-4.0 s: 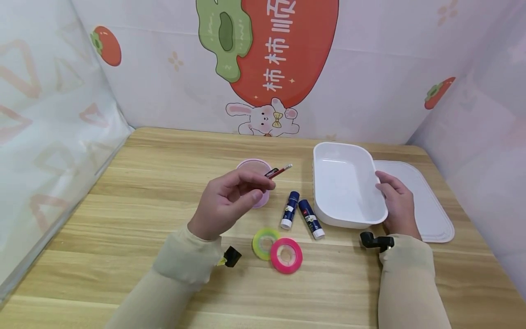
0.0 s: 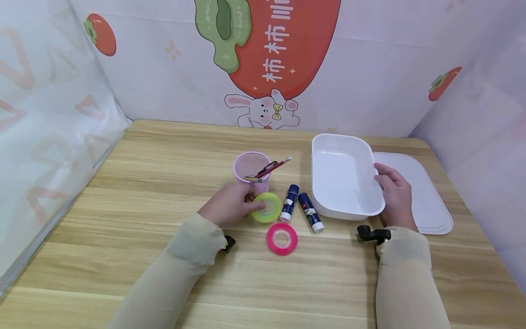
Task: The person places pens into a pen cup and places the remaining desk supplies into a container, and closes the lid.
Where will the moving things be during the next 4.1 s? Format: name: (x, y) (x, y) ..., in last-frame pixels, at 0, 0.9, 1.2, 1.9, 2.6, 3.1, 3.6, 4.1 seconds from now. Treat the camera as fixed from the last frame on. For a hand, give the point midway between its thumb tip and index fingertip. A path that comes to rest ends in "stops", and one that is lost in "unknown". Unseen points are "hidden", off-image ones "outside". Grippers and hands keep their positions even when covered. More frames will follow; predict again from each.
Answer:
yellow-green tape roll: (266, 207) (289, 197) (296, 194) (314, 181) (323, 182) (323, 183) stops
left hand: (264, 207) (280, 202) (289, 197) (306, 185) (316, 182) stops

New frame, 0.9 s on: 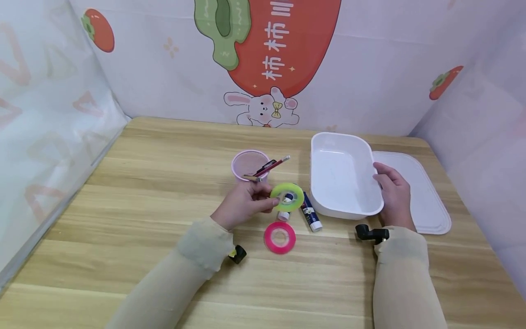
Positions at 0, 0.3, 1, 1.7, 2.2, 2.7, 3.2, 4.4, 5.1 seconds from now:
yellow-green tape roll: (287, 196) (295, 193) (313, 180) (322, 181) (322, 183) (318, 180) stops
left hand: (278, 201) (287, 196) (305, 184) (314, 182) (315, 181) (312, 181) (312, 182) (304, 193) (298, 203)

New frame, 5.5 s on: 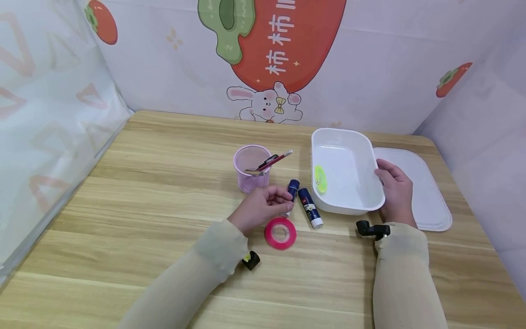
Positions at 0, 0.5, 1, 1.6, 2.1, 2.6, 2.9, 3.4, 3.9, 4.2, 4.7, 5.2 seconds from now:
pink tape roll: (280, 233) (280, 233) (280, 233) (280, 233) (281, 234) (281, 234) (279, 234) (279, 233) (282, 231) (282, 230) (286, 222) (288, 218)
left hand: (293, 204) (292, 210) (288, 220) (285, 221) (283, 224) (281, 222) (280, 223) (282, 221) (283, 218) (285, 216) (287, 210) (289, 206)

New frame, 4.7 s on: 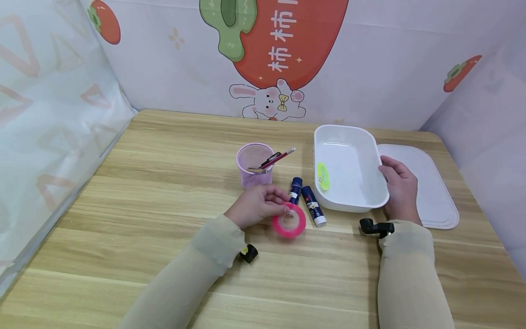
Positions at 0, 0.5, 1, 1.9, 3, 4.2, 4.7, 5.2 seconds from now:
pink tape roll: (288, 220) (290, 217) (296, 203) (304, 199) (312, 189) (323, 182) (331, 181) (332, 181)
left hand: (290, 208) (292, 204) (291, 193) (295, 192) (302, 185) (313, 178) (320, 179) (320, 184)

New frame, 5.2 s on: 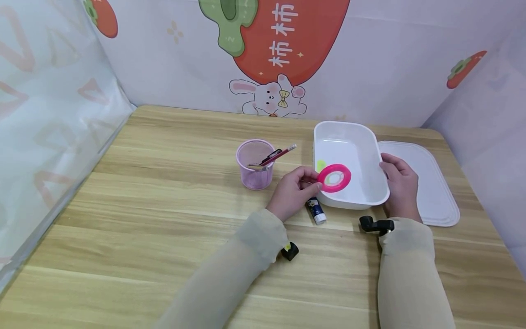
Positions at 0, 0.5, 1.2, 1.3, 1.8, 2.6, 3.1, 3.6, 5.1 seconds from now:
pink tape roll: (334, 178) (330, 175) (341, 192) stops
blue glue stick: (291, 200) (291, 200) (291, 200) (291, 200) (291, 200) (295, 197) (296, 192) (300, 201) (305, 208)
left hand: (321, 182) (320, 183) (307, 173) (306, 173) (305, 178) (302, 184) (295, 178) (297, 185) (303, 193)

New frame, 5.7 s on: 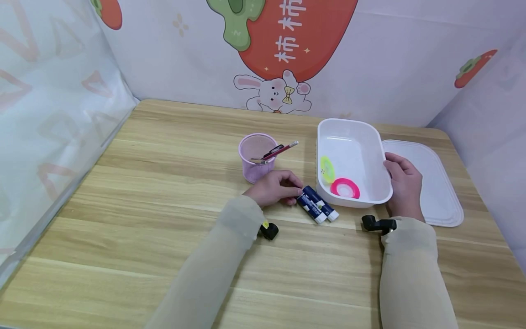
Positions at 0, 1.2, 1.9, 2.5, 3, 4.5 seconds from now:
blue glue stick: (310, 207) (326, 185) (330, 179) (334, 183) stops
left hand: (303, 191) (308, 177) (314, 175) (317, 176) (317, 178) (311, 187)

